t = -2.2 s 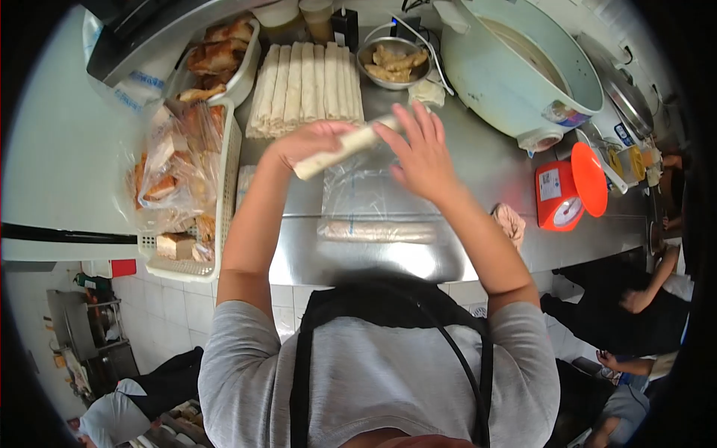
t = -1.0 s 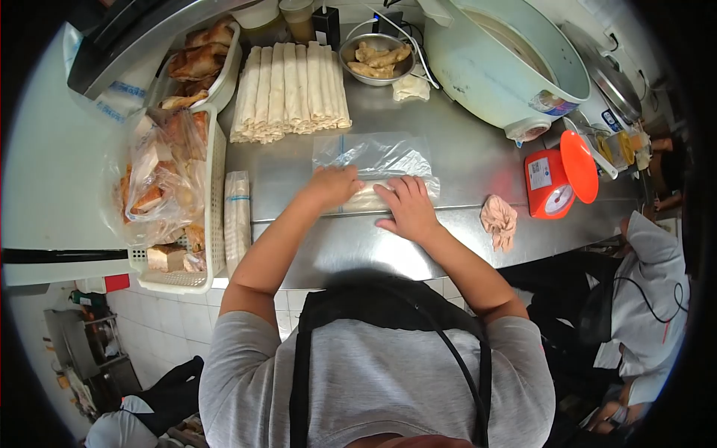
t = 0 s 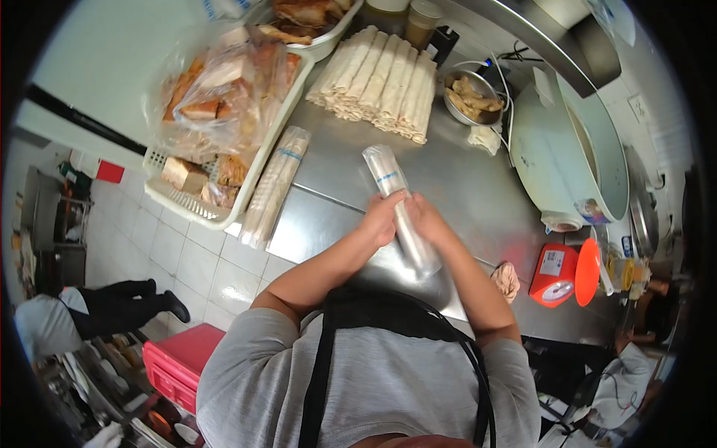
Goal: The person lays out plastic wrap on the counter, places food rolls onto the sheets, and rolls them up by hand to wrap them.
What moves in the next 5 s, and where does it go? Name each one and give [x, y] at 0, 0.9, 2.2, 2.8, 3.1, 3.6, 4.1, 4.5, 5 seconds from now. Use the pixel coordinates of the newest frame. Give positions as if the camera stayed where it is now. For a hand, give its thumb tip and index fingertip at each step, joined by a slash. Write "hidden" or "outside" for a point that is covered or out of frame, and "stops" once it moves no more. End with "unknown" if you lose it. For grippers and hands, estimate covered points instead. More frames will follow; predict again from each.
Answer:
clear plastic sheet with blue print: [400, 211] [304, 181] [313, 199] stops
crumpled pink cloth: [505, 280] [505, 280] [515, 285] [527, 263] [528, 260] [526, 272] stops
left hand: [399, 191]/[400, 188] [323, 231]/[316, 197] [452, 126]/[453, 105] [612, 47]/[615, 36] unknown
right hand: [406, 200]/[406, 202] [328, 159]/[339, 147] [509, 278]/[514, 271] [519, 267]/[522, 256] [519, 265]/[524, 254] [523, 259]/[532, 247] unknown

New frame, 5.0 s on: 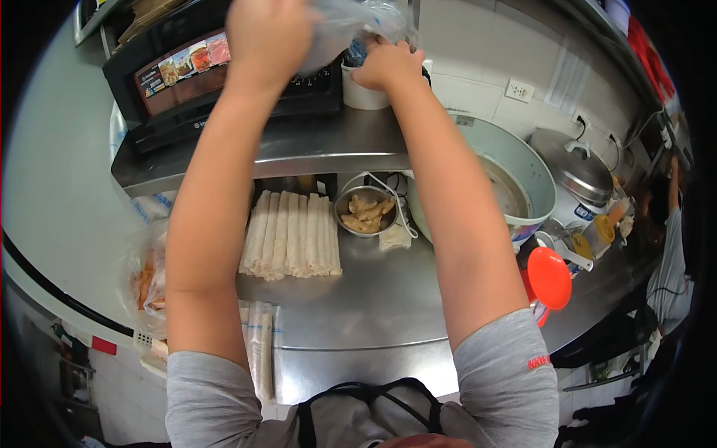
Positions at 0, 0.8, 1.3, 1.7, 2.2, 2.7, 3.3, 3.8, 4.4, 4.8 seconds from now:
clear plastic sheet with blue print: [330, 30] [338, 264] [372, 317] [389, 335] [386, 335] [386, 337] [387, 337] [379, 318] [378, 327] [378, 332]
crumpled bag of plastic sheets: [381, 31] [401, 47] [401, 47] hidden hidden hidden hidden hidden hidden hidden
left hand: outside [347, 305]/[351, 309] [353, 324]/[381, 330] [351, 358]/[342, 346] [346, 362]/[335, 350] [356, 390]/[340, 365] [345, 313]/[330, 305] [343, 292]/[338, 289] [404, 385]/[416, 367] [372, 396]/[370, 368]
right hand: [363, 74]/[370, 41] [423, 284]/[482, 237] [427, 334]/[424, 332] [434, 367]/[436, 365] [436, 368]/[444, 360] [439, 373]/[439, 384] [430, 311]/[441, 306] [416, 292]/[419, 291] [432, 302]/[437, 292] [414, 399]/[417, 376]

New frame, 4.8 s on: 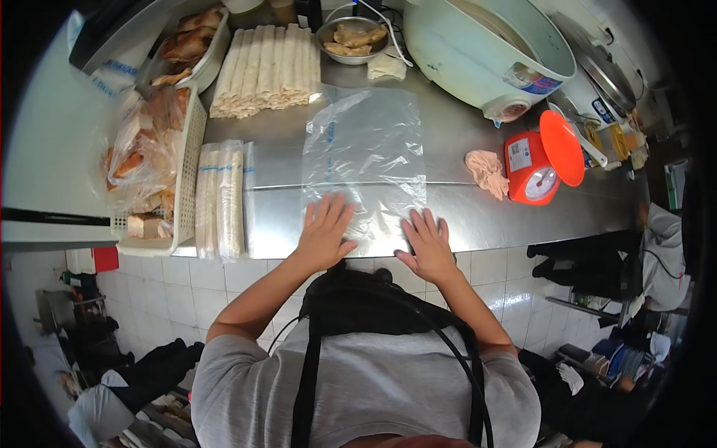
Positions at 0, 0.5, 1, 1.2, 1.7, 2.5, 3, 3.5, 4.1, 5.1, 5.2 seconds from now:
clear plastic sheet with blue print: [364, 170] [364, 166] [364, 166] [364, 166] [364, 166] [365, 169] [363, 156] [363, 155] [364, 144] stops
long pale food roll: hidden hidden [277, 55] [272, 78] [367, 214] [369, 220] [364, 209] [371, 205] [360, 192] stops
long pale food roll: hidden hidden hidden hidden hidden hidden hidden hidden hidden [362, 156] [363, 173]
left hand: [353, 245]/[351, 208] [279, 87]/[256, 67] [285, 55]/[277, 49] [277, 62]/[284, 58] [347, 223]/[361, 206] [351, 232]/[351, 229] [364, 236]/[372, 226] [354, 214]/[358, 199] [324, 170]/[320, 158] [342, 164]/[355, 152] [339, 176]/[348, 167]
right hand: [402, 254]/[407, 224] [428, 231]/[436, 212] [433, 221]/[439, 207] [407, 170]/[414, 139] [395, 222]/[386, 208] [390, 238]/[386, 215] [386, 207]/[385, 204] [394, 215]/[391, 202] [398, 193]/[396, 187] [386, 171]/[382, 154] [382, 187]/[377, 171]

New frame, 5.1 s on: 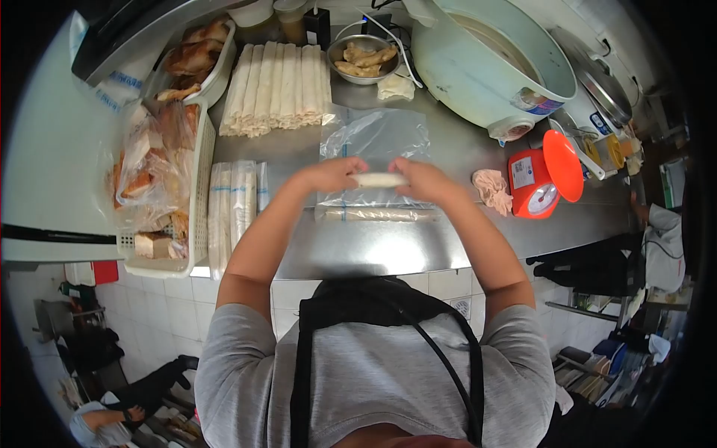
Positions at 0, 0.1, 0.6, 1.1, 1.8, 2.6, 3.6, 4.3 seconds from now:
clear plastic sheet with blue print: [375, 165] [375, 165] [378, 171] [377, 163] [371, 191] [372, 190] [375, 198] [372, 177]
long pale food roll: [378, 179] [378, 195] [376, 206] [376, 187] hidden hidden hidden hidden
long pale food roll: hidden hidden hidden hidden hidden [279, 75] [373, 212] hidden
left hand: [359, 187]/[370, 175] [354, 198]/[363, 189] [356, 222]/[356, 200] [364, 195]/[363, 181] [348, 186]/[342, 159] [283, 80]/[271, 71] [359, 242]/[356, 201] [359, 180]/[356, 169]
right hand: [401, 194]/[397, 177] [396, 208]/[391, 193] [394, 224]/[394, 201] [391, 199]/[389, 180] [400, 179]/[403, 152] [400, 177]/[406, 149] [390, 239]/[391, 206] [377, 205]/[376, 178]

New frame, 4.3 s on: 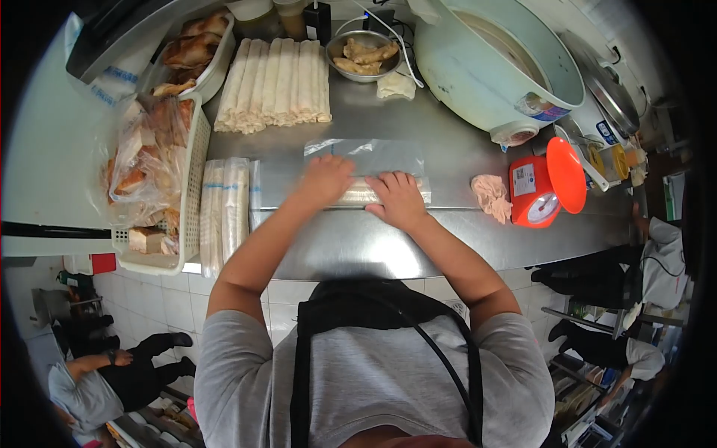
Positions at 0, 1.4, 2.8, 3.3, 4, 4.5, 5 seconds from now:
clear plastic sheet with blue print: [365, 179] [307, 200] [211, 191] [210, 211] stops
clear plastic sheet with blue print: hidden hidden hidden hidden hidden [473, 36] [394, 145]
crumpled pink cloth: [491, 197] [491, 197] [306, 212] [484, 210] [486, 186] stops
left hand: [353, 182]/[350, 170] [275, 202]/[290, 188] [292, 189]/[280, 155] outside unknown
right hand: [370, 208]/[370, 181] [276, 177]/[280, 181] [304, 242]/[305, 232] [477, 228]/[476, 210] [476, 194]/[485, 176] [468, 53]/[477, 20] [476, 150]/[467, 163]

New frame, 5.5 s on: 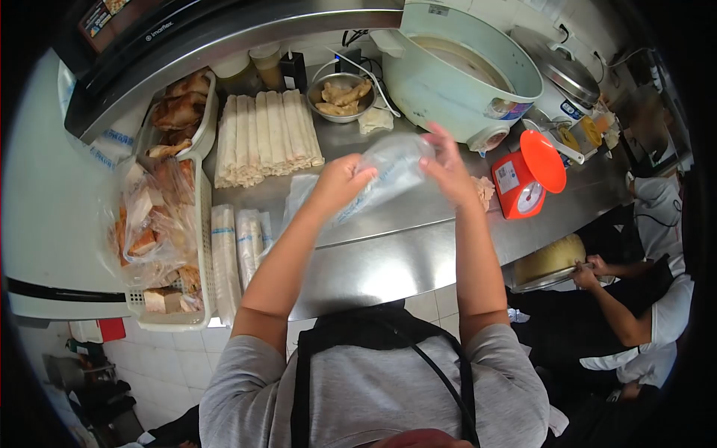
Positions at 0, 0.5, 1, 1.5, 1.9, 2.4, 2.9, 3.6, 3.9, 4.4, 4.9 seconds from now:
clear plastic sheet with blue print: [370, 179] [357, 202] [356, 212] [365, 226] [370, 229] [395, 268] [384, 269] [368, 226] [369, 224] [368, 218] [365, 218]
left hand: [369, 173]/[366, 160] [318, 170]/[331, 178] [314, 185]/[323, 190] [322, 208]/[321, 212] [326, 216]/[317, 186] [386, 304]/[397, 294] [360, 290]/[373, 289] [337, 279]/[335, 288] [337, 206]/[322, 199] [331, 188]/[325, 182] [316, 164]/[313, 166]
right hand: [420, 155]/[426, 141] [395, 204]/[392, 197] [392, 210]/[392, 212] [410, 208]/[409, 210] [407, 196]/[409, 180] [434, 236]/[425, 231] [433, 270]/[434, 272] [410, 212]/[419, 206] [410, 213]/[420, 201] [411, 212]/[422, 200] [360, 208]/[364, 179]

